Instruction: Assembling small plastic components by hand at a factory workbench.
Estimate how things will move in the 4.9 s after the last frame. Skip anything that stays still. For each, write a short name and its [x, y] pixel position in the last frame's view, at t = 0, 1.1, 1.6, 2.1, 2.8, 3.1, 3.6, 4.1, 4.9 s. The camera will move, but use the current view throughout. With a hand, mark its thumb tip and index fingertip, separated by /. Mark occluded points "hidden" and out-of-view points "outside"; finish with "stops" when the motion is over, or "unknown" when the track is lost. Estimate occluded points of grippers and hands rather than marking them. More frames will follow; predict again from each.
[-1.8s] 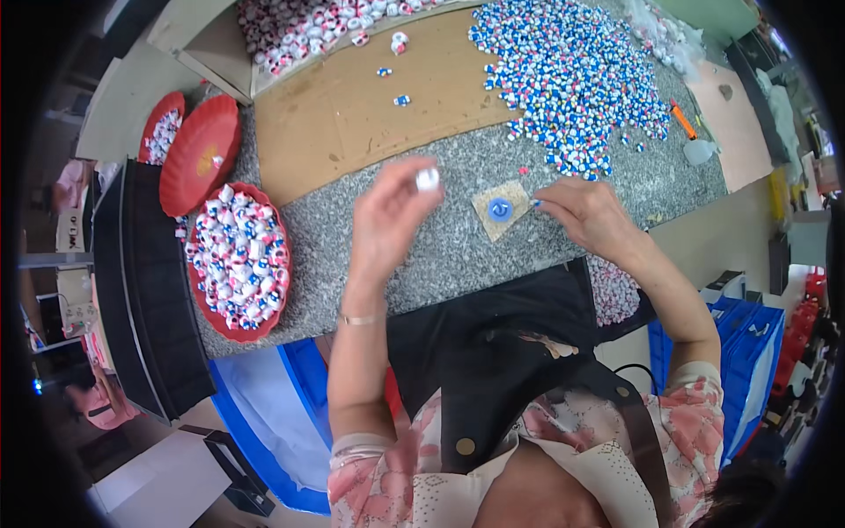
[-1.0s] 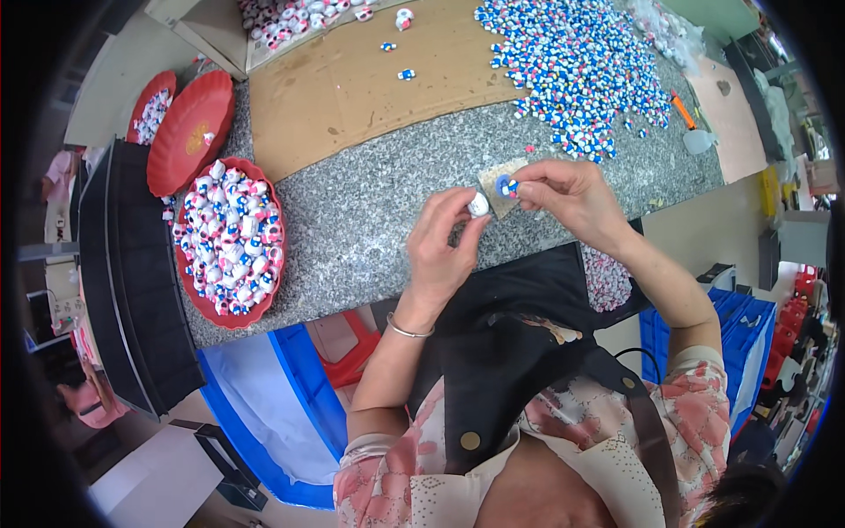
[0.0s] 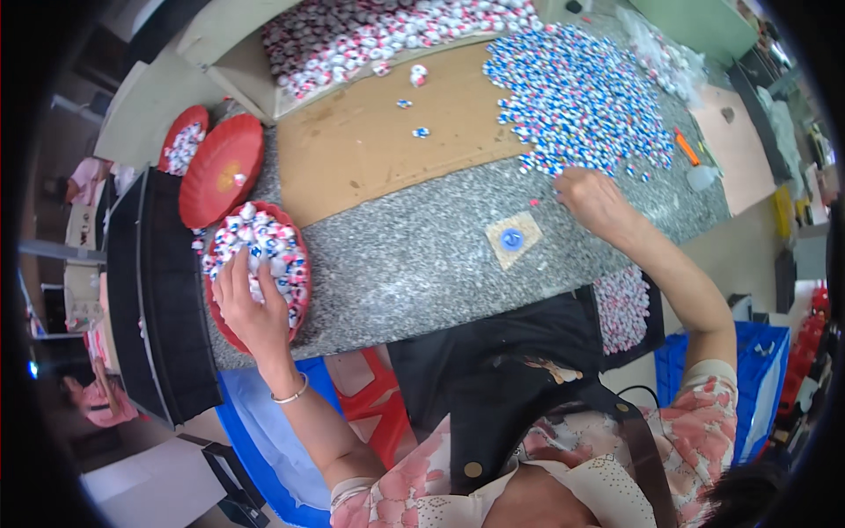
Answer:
white and pink toy head: [419, 71] [451, 166] [452, 282] [487, 261] [474, 295] hidden hidden hidden hidden
small blue and white toy body: hidden [568, 238] [510, 238] [516, 242] [489, 290] hidden hidden hidden hidden
white and pink toy head: [419, 81] [419, 81] [419, 81] [419, 81] [419, 81] [419, 81] [381, 72] [457, 253] [461, 264]
small blue and white toy body: hidden hidden hidden hidden hidden hidden hidden [567, 241] [511, 237]
left hand: [261, 269]/[245, 248] [455, 171]/[454, 156] [458, 296]/[452, 263] [493, 270]/[486, 246] [463, 297]/[471, 281] [261, 249]/[225, 221] [409, 79]/[410, 71] [459, 268]/[454, 240] [468, 277]/[459, 251]
right hand: [565, 194]/[561, 190] [577, 244]/[573, 235] [533, 242]/[529, 238] [528, 243]/[522, 237] [514, 268]/[506, 263] [539, 173]/[522, 165] [574, 221]/[563, 214] [572, 247]/[566, 238] [533, 244]/[520, 237]

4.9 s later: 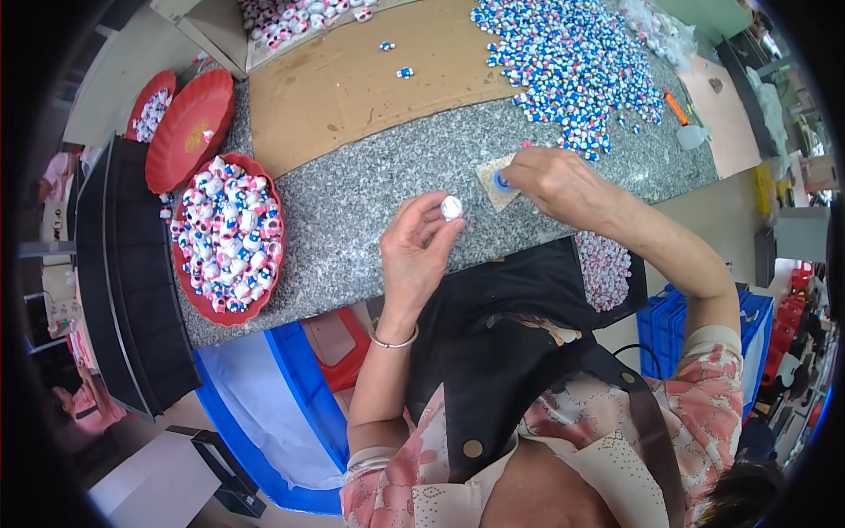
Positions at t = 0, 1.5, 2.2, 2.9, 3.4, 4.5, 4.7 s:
bunch of white and pink toy heads: hidden [305, 1] [305, 1] [307, 24] [346, 80] [416, 101] [416, 104]
left hand: [459, 223]/[448, 194] [322, 75]/[325, 55] [310, 37]/[298, 27] [276, 2]/[279, 10] [330, 25]/[330, 30] [362, 23]/[351, 18] [379, 27]/[379, 32]
right hand: [527, 188]/[513, 180] [549, 135]/[534, 126] [514, 117]/[507, 102] outside [337, 51]/[339, 55] [377, 30]/[376, 16] [388, 49]/[379, 45]

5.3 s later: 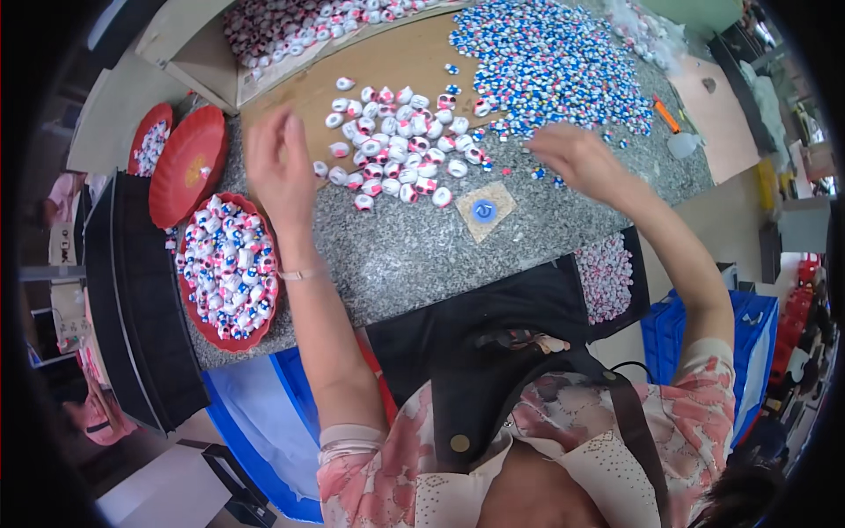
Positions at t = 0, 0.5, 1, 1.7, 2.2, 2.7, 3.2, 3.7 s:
white and pink toy head: [363, 202] [369, 197] [457, 262] [436, 244] [472, 238] [465, 271] hidden hidden
small blue and white toy body: hidden hidden [538, 200] [484, 212] [484, 229] [477, 271] hidden hidden
white and pink toy head: hidden hidden [365, 189] [365, 189] [365, 189] [365, 189] [365, 189] [369, 214]
left hand: [294, 120]/[292, 110] [376, 202]/[369, 187] [456, 275]/[457, 244] [443, 259]/[430, 229] [475, 251]/[467, 224] [466, 279]/[481, 261] [292, 257]/[278, 236] [377, 221]/[368, 193]
right hand: [543, 156]/[532, 147] [547, 202]/[536, 194] [544, 208]/[538, 197] [507, 209]/[492, 204] [493, 232]/[485, 229] [486, 271]/[470, 260] [556, 149]/[537, 141] [546, 179]/[537, 174]

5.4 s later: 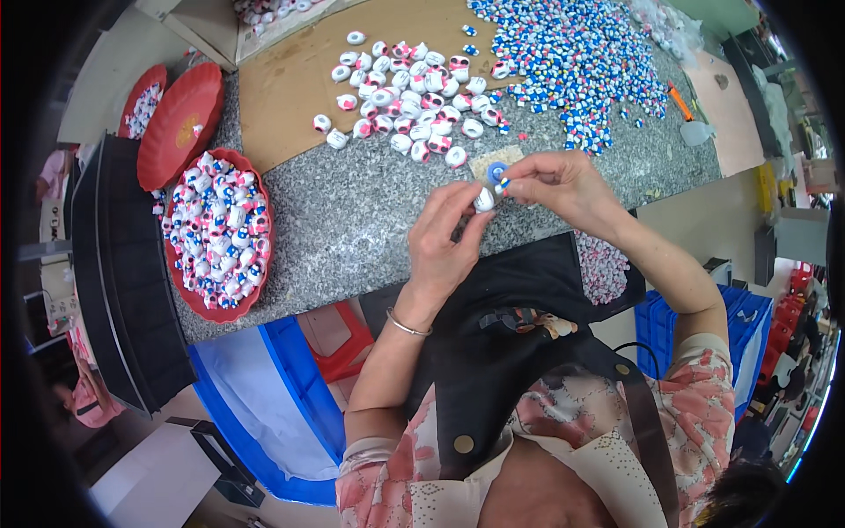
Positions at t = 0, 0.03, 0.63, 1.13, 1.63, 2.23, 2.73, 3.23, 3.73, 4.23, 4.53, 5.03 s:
white and pink toy head: [483, 199] [491, 202] [464, 236] hidden hidden hidden hidden hidden hidden hidden hidden hidden
small blue and white toy body: [503, 185] [501, 192] [478, 230] hidden hidden hidden hidden hidden hidden hidden hidden hidden
white and pink toy head: hidden hidden hidden [379, 157] [358, 148] [419, 201] [431, 228] [435, 206] [476, 194] [496, 232] [383, 220] hidden
small blue and white toy body: hidden hidden hidden [565, 147] hidden hidden hidden [498, 175] [505, 175] [509, 232] [394, 208] hidden
left hand: [484, 214]/[479, 184] [489, 217]/[485, 186] [454, 242]/[461, 219] [371, 175]/[365, 158] [364, 157]/[361, 137] [415, 209]/[413, 183] [437, 242]/[424, 211] [440, 223]/[427, 190] [480, 208]/[472, 177] [497, 237]/[515, 219] [386, 226]/[385, 203] [410, 173]/[400, 156]
right hand: [514, 188]/[506, 177] [513, 195]/[504, 185] [526, 215]/[512, 204] [571, 159]/[560, 146] [533, 174]/[535, 169] [529, 172]/[534, 171] [557, 181]/[553, 175] [522, 176]/[511, 170] [516, 183]/[506, 174] [515, 235]/[508, 223] [563, 179]/[560, 166] [577, 158]/[571, 149]

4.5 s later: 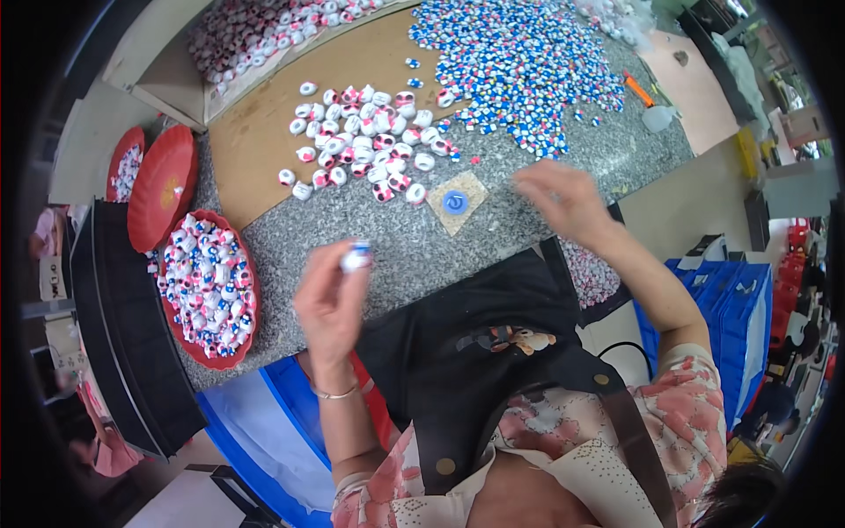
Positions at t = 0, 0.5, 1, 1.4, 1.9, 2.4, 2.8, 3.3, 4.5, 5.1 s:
white and pink toy head: hidden hidden [390, 245] [425, 233] [413, 247] [412, 237] [442, 226] [459, 257] hidden hidden
small blue and white toy body: hidden hidden hidden hidden [499, 170] [459, 200] [466, 204] [469, 255] hidden hidden
white and pink toy head: hidden hidden hidden hidden hidden hidden hidden hidden [402, 207] [421, 236]
small blue and white toy body: hidden hidden hidden hidden hidden hidden hidden hidden [512, 136] [490, 167]
left hand: [357, 267]/[352, 246] [374, 213]/[362, 199] [397, 251]/[392, 225] [425, 242]/[420, 207] [410, 260]/[405, 227] [421, 252]/[404, 222] [450, 239]/[436, 213] [461, 262]/[476, 243] [409, 222]/[408, 203] [433, 253]/[423, 217]
right hand: [522, 194]/[518, 182] [537, 170]/[530, 162] [524, 198]/[504, 189] [528, 190]/[509, 180] [508, 176]/[501, 167] [479, 202]/[472, 196] [475, 207]/[469, 202] [475, 258]/[461, 249] [519, 142]/[515, 131] [517, 187]/[506, 175]

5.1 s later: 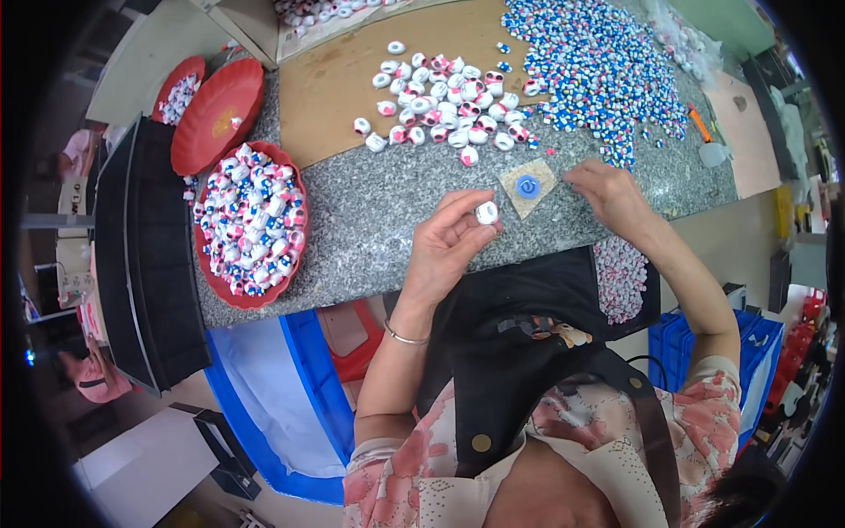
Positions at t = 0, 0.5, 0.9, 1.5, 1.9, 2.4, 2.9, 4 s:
white and pink toy head: [486, 213] [480, 219] [480, 215] [525, 233] [432, 223] hidden hidden hidden
small blue and white toy body: [555, 163] [531, 189] [526, 187] [538, 231] [446, 218] hidden hidden hidden
white and pink toy head: [469, 156] [469, 156] [469, 156] [469, 156] [469, 156] [463, 155] [453, 212] [474, 214]
small blue and white toy body: hidden hidden hidden hidden hidden hidden [573, 187] [551, 184]
left hand: [494, 231]/[491, 194] [484, 236]/[479, 202] [486, 229]/[477, 201] [524, 238]/[537, 221] [430, 232]/[435, 213] [461, 175]/[459, 157] [463, 227]/[458, 198] [481, 233]/[474, 199]
right hand: [576, 187]/[569, 174] [549, 195]/[542, 187] [541, 189]/[536, 183] [546, 230]/[537, 223] [577, 198]/[571, 185] [610, 176]/[604, 169] [580, 193]/[572, 185] [560, 192]/[555, 183]

